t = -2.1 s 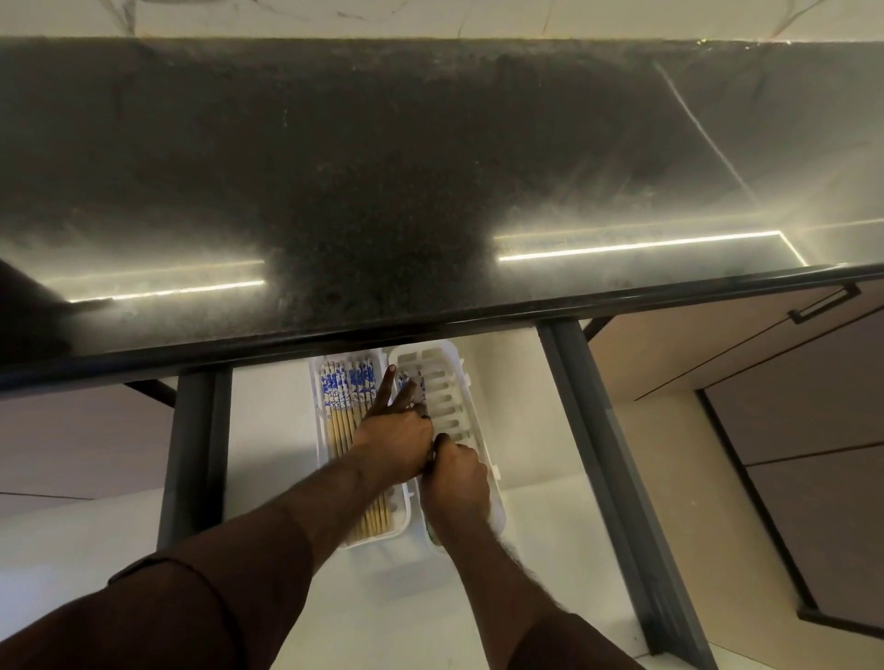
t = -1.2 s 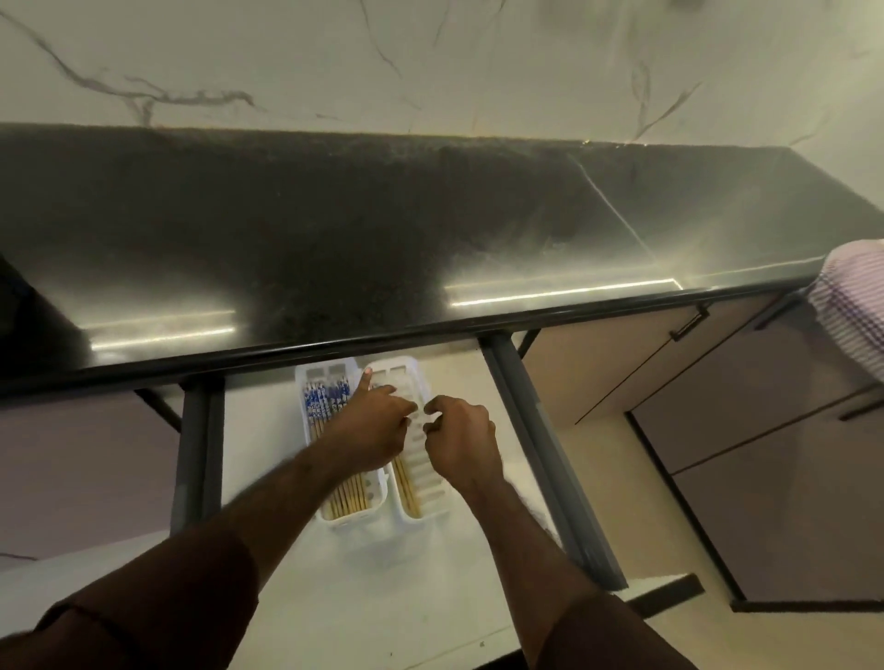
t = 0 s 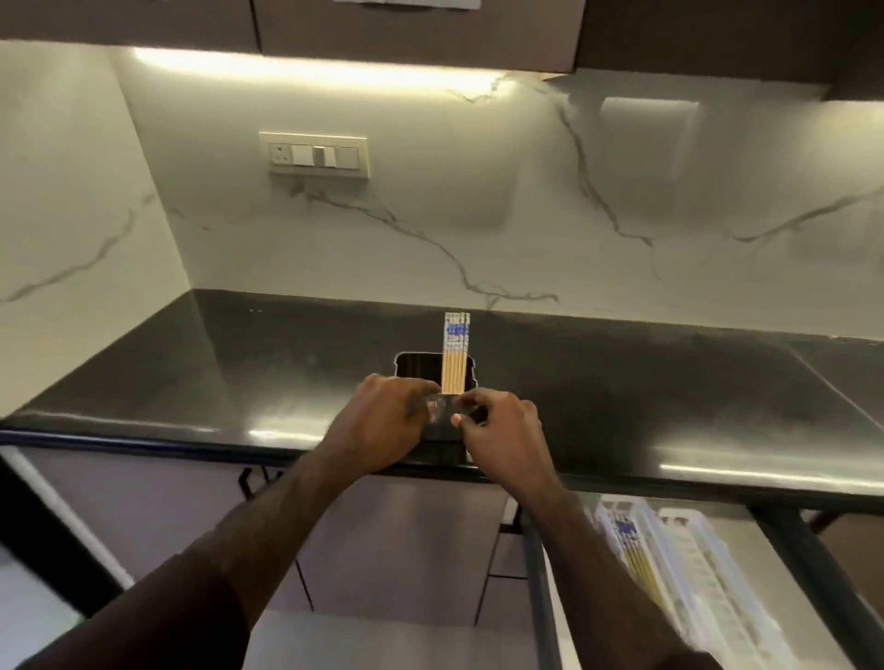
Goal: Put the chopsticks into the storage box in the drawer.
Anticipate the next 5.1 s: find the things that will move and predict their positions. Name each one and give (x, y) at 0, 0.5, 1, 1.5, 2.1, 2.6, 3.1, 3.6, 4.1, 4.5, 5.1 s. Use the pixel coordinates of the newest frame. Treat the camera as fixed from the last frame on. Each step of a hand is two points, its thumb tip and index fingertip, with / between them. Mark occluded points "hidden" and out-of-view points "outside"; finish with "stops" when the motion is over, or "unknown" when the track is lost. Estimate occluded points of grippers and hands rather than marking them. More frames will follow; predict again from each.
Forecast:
bunch of wooden chopsticks with blue-patterned tops: (447, 380) (447, 380) (449, 366) (442, 369) (416, 293) (413, 281) (533, 407) outside (868, 575) (788, 620) (704, 605)
left hand: (430, 402)/(442, 384) (424, 345)/(433, 330) (442, 329)/(440, 308) (444, 335)/(444, 324) (421, 245)/(419, 236) (420, 242)/(423, 239) (548, 357)/(552, 345) outside outside/(876, 520) (801, 601)/(800, 601) (735, 577)/(731, 574)
right hand: (454, 415)/(453, 401) (439, 358)/(442, 344) (450, 345)/(453, 329) (440, 348)/(441, 341) (412, 318)/(411, 318) (408, 317)/(404, 316) (524, 460)/(516, 468) outside outside (852, 669)/outside (705, 637)/(716, 645)

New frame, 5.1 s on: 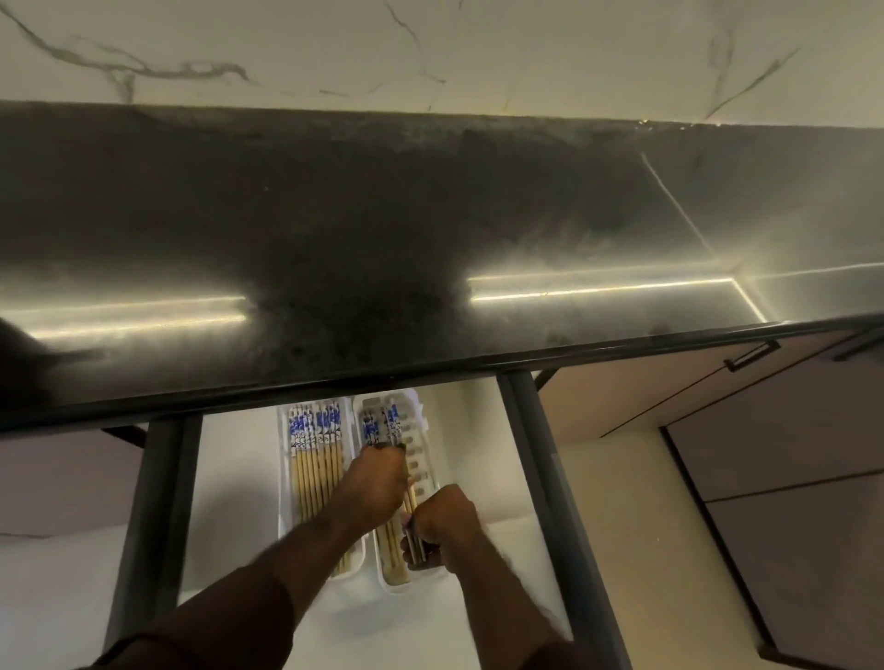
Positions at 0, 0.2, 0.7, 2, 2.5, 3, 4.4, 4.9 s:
bunch of wooden chopsticks with blue-patterned tops: (406, 486) (404, 488) (395, 496) (396, 508) stops
left hand: (411, 472)/(414, 465) (407, 480)/(411, 470) (402, 497)/(403, 483) (261, 601)/(277, 532) unknown
right hand: (392, 527)/(416, 521) (398, 520)/(416, 511) (410, 517)/(412, 519) (259, 626)/(285, 563) outside unknown

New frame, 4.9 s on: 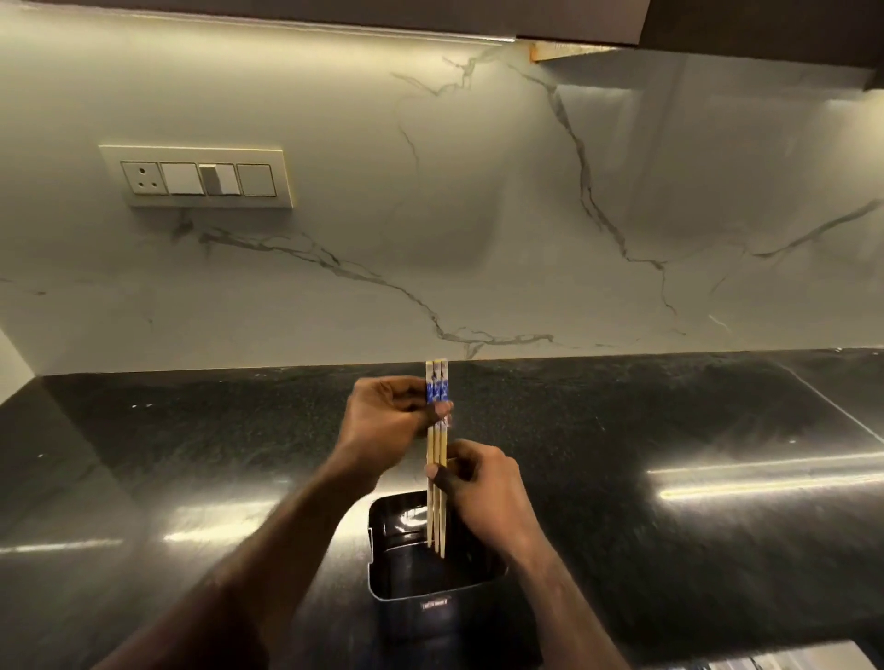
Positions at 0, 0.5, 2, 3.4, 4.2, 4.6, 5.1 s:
bunch of wooden chopsticks with blue-patterned tops: (437, 457) (381, 429) hidden outside outside outside outside
left hand: (447, 412)/(446, 391) (380, 352)/(375, 329) unknown
right hand: (430, 464)/(426, 454) (384, 498)/(378, 495) unknown

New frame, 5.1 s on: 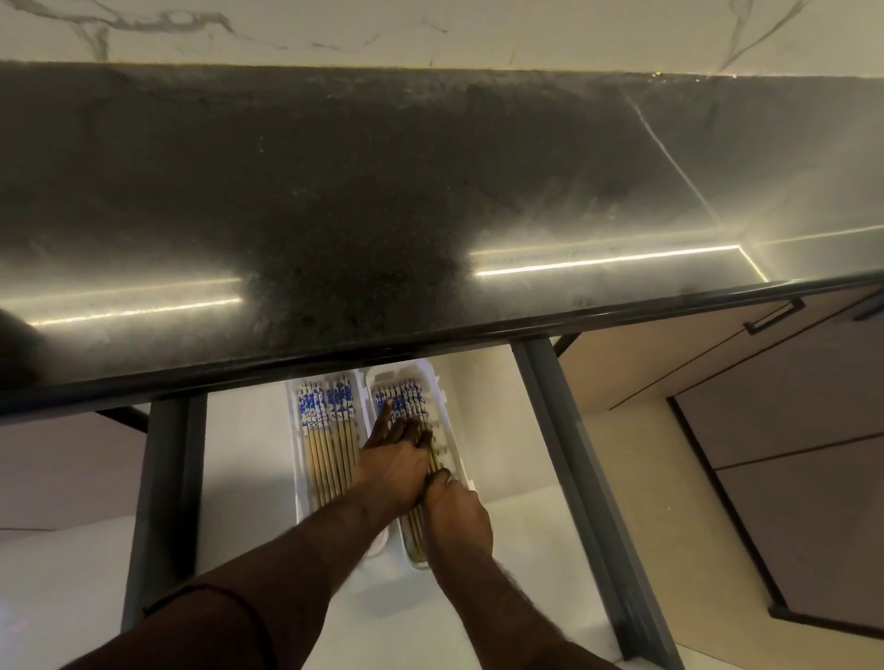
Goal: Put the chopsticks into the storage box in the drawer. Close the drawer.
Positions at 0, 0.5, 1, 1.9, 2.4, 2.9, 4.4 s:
kitchen drawer with black handle: (384, 532) (384, 532) (384, 532) (396, 524) (384, 481) (371, 396) (374, 362)
left hand: (434, 467)/(431, 420) (432, 469)/(431, 409) outside/(396, 587) outside outside (283, 652)/(225, 595) (281, 404)/(225, 351)
right hand: (424, 489)/(433, 476) (430, 489)/(457, 465) outside/(490, 615) outside outside (402, 626)/(409, 597) (378, 403)/(377, 377)

